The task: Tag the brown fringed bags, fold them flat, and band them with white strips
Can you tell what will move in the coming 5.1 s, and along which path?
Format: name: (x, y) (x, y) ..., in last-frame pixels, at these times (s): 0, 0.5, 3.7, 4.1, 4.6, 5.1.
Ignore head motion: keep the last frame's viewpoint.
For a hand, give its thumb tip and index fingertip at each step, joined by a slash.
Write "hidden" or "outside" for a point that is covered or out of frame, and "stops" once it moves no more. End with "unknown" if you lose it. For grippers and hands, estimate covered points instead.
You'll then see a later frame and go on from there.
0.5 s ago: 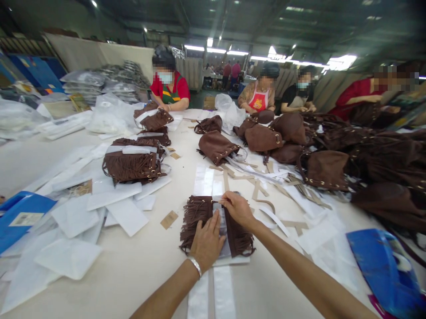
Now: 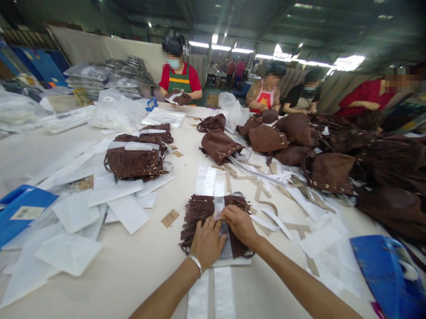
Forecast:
white banding strip: (219, 207) (220, 213) (222, 222) (219, 215) stops
left hand: (225, 235)/(223, 218) (222, 233)/(221, 217) (222, 233)/(223, 220) (217, 233)/(221, 220) (215, 234)/(220, 221) (214, 229)/(219, 222)
right hand: (223, 216)/(222, 219) (224, 223)/(221, 225) (311, 261)/(312, 266) (221, 222)/(222, 223) (220, 225)/(222, 227) (220, 228)/(221, 232)

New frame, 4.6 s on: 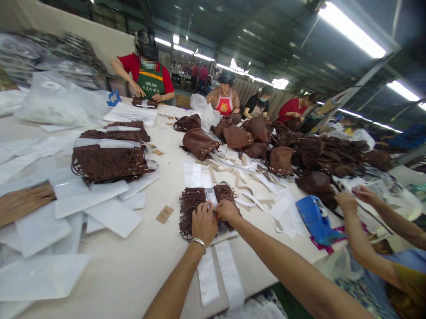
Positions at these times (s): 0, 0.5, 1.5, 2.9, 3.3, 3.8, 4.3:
brown fringed bag: (209, 213) (209, 213) (215, 211) (219, 212) (218, 211) (215, 209) (220, 209)
white banding strip: (212, 201) (212, 201) (218, 211) (220, 211) (217, 210) (215, 209) (218, 209)
left hand: (213, 217)/(215, 206) (212, 213)/(214, 207) (214, 207)/(212, 206) (226, 226)/(222, 228) (217, 225)/(208, 221) (218, 226)/(211, 222) (218, 229)/(213, 222)
right hand: (215, 210)/(216, 211) (215, 212)/(217, 215) (229, 209)/(232, 205) (207, 184)/(207, 193) (207, 186)/(206, 194) (206, 186)/(207, 193) (250, 209)/(241, 218)

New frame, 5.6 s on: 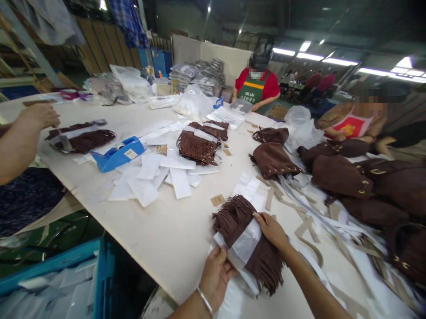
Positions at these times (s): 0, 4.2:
brown fringed bag: (248, 244) (202, 135)
white banding strip: (246, 244) (202, 121)
left hand: (227, 246)/(230, 244) (197, 126)/(194, 120)

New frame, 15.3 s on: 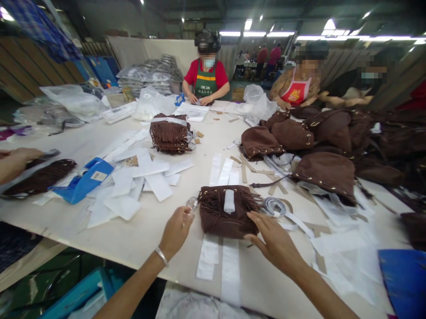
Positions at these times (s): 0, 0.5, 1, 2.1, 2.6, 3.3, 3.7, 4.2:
brown fringed bag: (228, 212) (232, 207) (227, 205) (229, 209) (234, 210) (236, 212) stops
left hand: (194, 215)/(193, 210) (222, 218)/(220, 209) (215, 206)/(217, 206) (209, 209)/(225, 214) (229, 224)/(228, 222) stops
right hand: (248, 235)/(245, 215) (246, 199)/(245, 198) (242, 205)/(239, 203) (234, 234)/(225, 218) (233, 243)/(228, 226) (271, 226)/(264, 219) (283, 243)/(281, 234) (262, 230)/(259, 224)

